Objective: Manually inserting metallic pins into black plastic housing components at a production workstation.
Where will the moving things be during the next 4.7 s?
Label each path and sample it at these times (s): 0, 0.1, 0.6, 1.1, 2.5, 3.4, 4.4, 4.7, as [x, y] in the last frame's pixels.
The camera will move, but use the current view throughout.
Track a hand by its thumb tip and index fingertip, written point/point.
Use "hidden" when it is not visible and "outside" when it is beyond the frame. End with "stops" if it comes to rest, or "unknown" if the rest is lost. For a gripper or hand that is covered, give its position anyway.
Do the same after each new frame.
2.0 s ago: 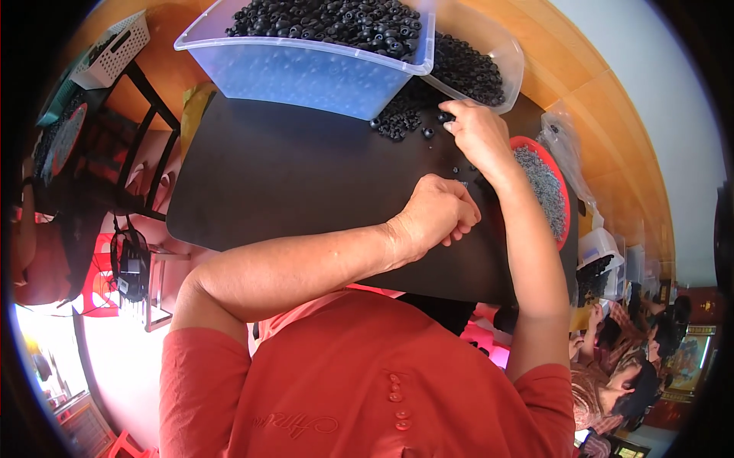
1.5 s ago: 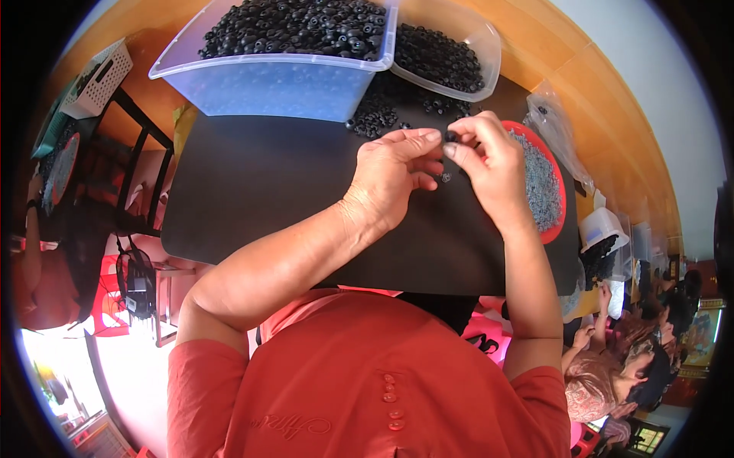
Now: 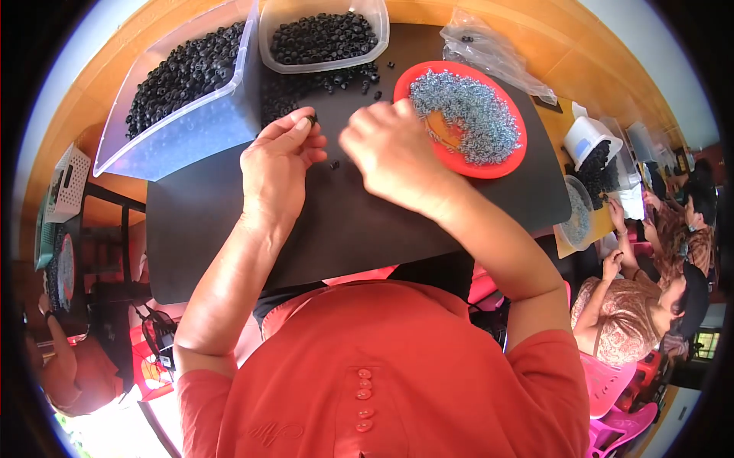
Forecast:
black plastic housing: [312, 119] [322, 129] [348, 141] [353, 149] [368, 147] [419, 253] [369, 148] [360, 139]
small black plastic insert: hidden hidden hidden hidden hidden hidden [394, 114] [373, 125]
left hand: [305, 121]/[312, 114] [313, 128]/[322, 123] [340, 141]/[350, 132] [349, 150]/[355, 141] [359, 146]/[372, 141] [416, 248]/[421, 243] [365, 150]/[374, 144] [354, 139]/[364, 134]
right hand: [363, 150]/[366, 148] [415, 127]/[415, 124] [463, 141]/[463, 136] [461, 148]/[460, 146] [399, 130]/[391, 124] [399, 136]/[394, 130] [396, 112]/[388, 104] [382, 124]/[374, 112]

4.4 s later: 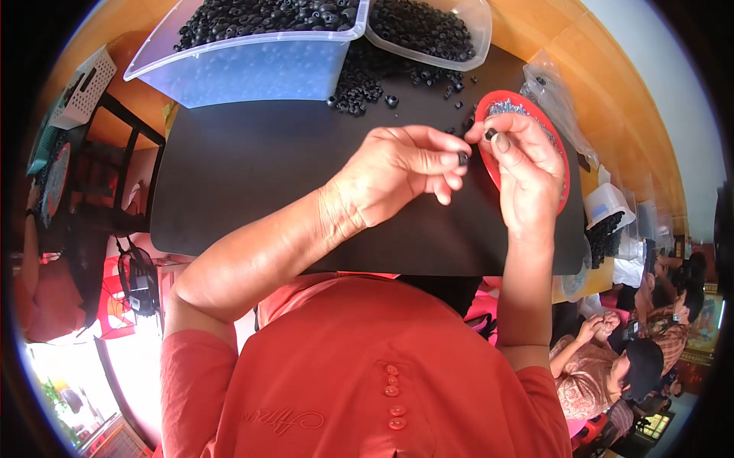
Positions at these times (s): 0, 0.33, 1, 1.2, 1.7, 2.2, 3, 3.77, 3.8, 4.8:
black plastic housing: [462, 158] [453, 144] [451, 145] [451, 144] [451, 145] [446, 142] [459, 153] hidden hidden hidden
small black plastic insert: [491, 134] [469, 137] [460, 140] [460, 140] [457, 141] [449, 140] [461, 152] hidden hidden hidden
left hand: [455, 157]/[461, 154] [446, 142]/[452, 139] [441, 142]/[446, 139] [440, 141]/[445, 139] [439, 143]/[443, 138] [435, 139]/[441, 138] [448, 150]/[454, 149] [451, 163]/[454, 181] [451, 166]/[453, 182] [427, 123]/[429, 131]
right hand: [494, 134]/[488, 122] [479, 140]/[474, 125] [468, 147]/[461, 133] [467, 148]/[461, 135] [469, 143]/[456, 131] [449, 149]/[452, 130] [454, 153]/[468, 135] outside outside [440, 136]/[442, 123]

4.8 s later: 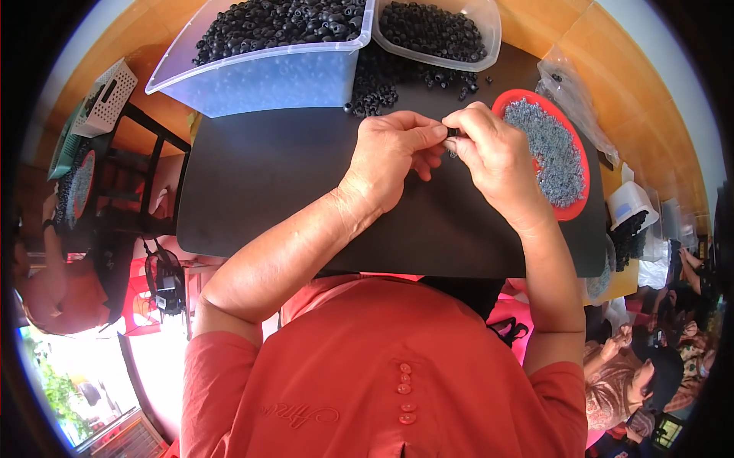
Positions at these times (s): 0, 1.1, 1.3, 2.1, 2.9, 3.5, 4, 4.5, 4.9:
black plastic housing: [452, 133] [460, 144] [459, 147] [460, 148] [488, 122] [464, 141] [454, 143] [459, 151] [456, 152]
left hand: [441, 128]/[444, 135] [449, 141]/[452, 148] [448, 144]/[452, 153] [447, 140]/[450, 140] [424, 136]/[429, 126] [447, 130]/[462, 140] [443, 134]/[455, 141] [450, 149]/[458, 149] [447, 150]/[454, 146]
right hand: [455, 140]/[455, 127] [468, 149]/[460, 134] [469, 150]/[461, 135] [468, 151]/[462, 137] [492, 130]/[489, 112] [465, 151]/[467, 129] [463, 151]/[464, 131] [554, 192]/[555, 180] [525, 169]/[524, 165]

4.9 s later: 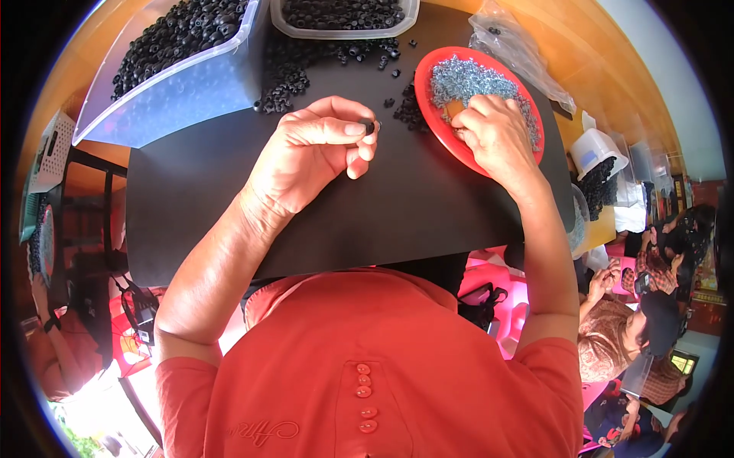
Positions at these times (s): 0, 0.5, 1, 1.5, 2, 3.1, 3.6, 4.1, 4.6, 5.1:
black plastic housing: [367, 127] [376, 126] [377, 126] [378, 122] [426, 250] [377, 118] [379, 123] stops
small black plastic insert: hidden hidden hidden hidden hidden [410, 106] [398, 111] [385, 118] stops
small metal pin: hidden [443, 118] [373, 122] [377, 120] hidden hidden hidden hidden hidden hidden
left hand: [356, 128]/[365, 122] [365, 121]/[380, 121] [362, 118]/[371, 119] [365, 121]/[376, 121] [422, 246]/[426, 242] [361, 115]/[382, 115] [367, 117]/[376, 117] [365, 116]/[374, 118] [362, 116]/[376, 115] [368, 120]/[375, 121]
right hand: [466, 130]/[463, 126] [447, 119]/[449, 112] [390, 119]/[384, 115] [397, 121]/[392, 112] [390, 114]/[378, 107] [418, 105]/[412, 96] [392, 119]/[380, 107] [390, 124]/[386, 111] stops

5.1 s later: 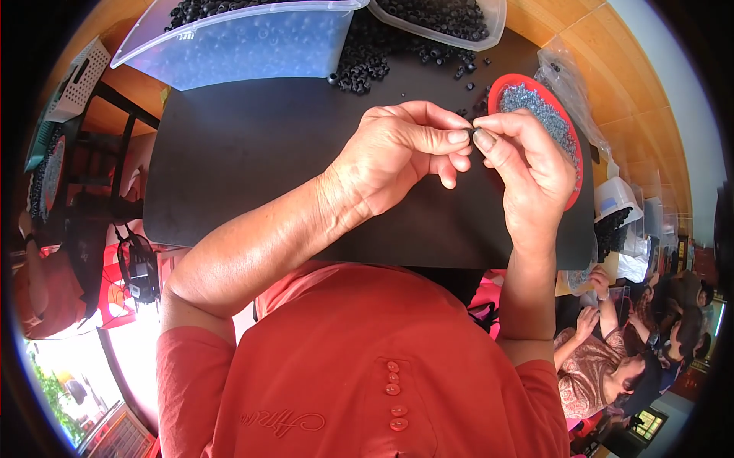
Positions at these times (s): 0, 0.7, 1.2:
right hand: [482, 134]/[481, 122] [476, 134]/[478, 121] [460, 139]/[476, 116]

